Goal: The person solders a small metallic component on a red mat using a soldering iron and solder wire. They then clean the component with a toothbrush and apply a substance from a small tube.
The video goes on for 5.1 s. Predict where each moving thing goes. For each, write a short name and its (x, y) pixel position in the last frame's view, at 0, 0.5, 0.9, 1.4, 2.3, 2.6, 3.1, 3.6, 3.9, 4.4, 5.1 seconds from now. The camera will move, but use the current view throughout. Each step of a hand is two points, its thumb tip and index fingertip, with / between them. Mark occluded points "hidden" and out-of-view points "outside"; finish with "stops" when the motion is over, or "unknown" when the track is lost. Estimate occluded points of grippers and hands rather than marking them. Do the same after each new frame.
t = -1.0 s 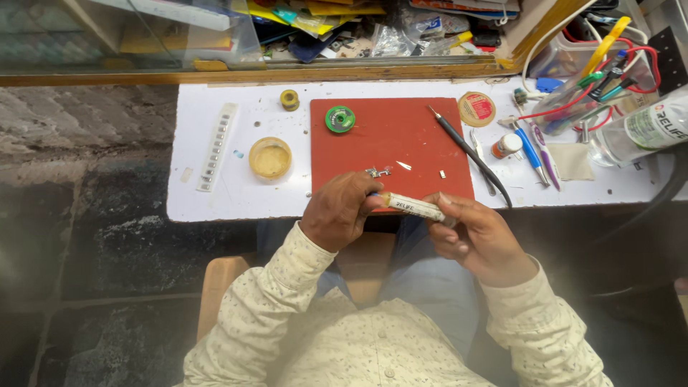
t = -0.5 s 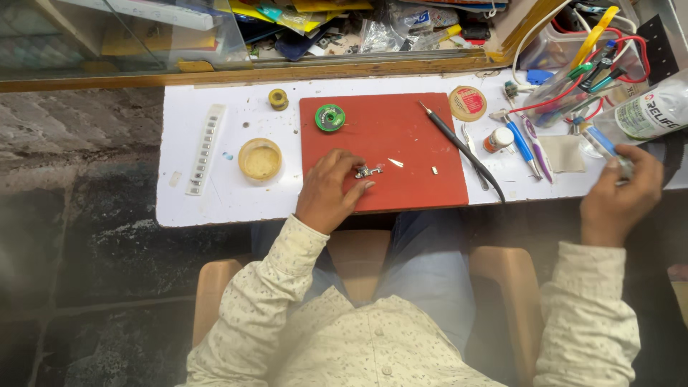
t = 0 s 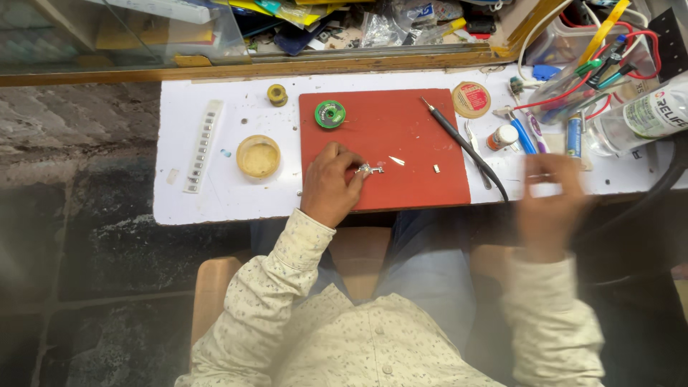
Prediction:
small pointed blade: (397, 161) (398, 159) (397, 164) (396, 150) (393, 122) (393, 121) (392, 125) (403, 161) (391, 174) (385, 172) (386, 171)
right hand: (529, 159)/(532, 161) (402, 159)/(411, 156) (401, 167)/(410, 164) (402, 169)/(403, 161) (399, 121)/(401, 118) (397, 118)/(399, 116) (395, 119)/(398, 117) (410, 164)/(411, 161) (398, 179)/(401, 176) (391, 177)/(393, 174) (391, 176)/(394, 175)

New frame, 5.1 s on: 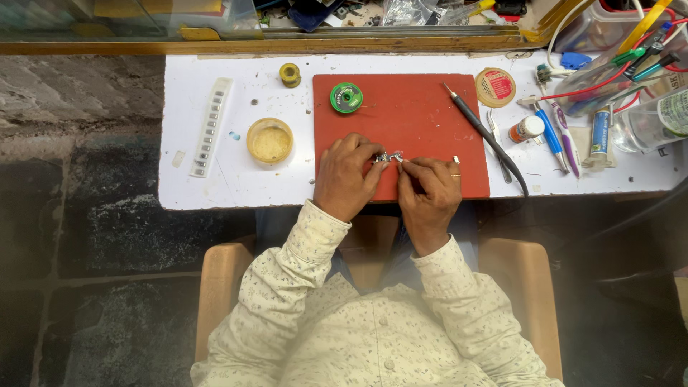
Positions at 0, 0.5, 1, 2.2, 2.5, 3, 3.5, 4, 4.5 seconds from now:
small pointed blade: (399, 159) (399, 160) (396, 161) (400, 158) (401, 160) (399, 158) (401, 158) (410, 136) (418, 115)
right hand: (402, 165)/(405, 163) (403, 165)/(405, 164) (401, 166)/(402, 164) (406, 163)/(408, 161) (409, 165)/(410, 163) (405, 165)/(405, 161) (405, 163)/(408, 162) (418, 142)/(421, 140) (424, 116)/(425, 115)

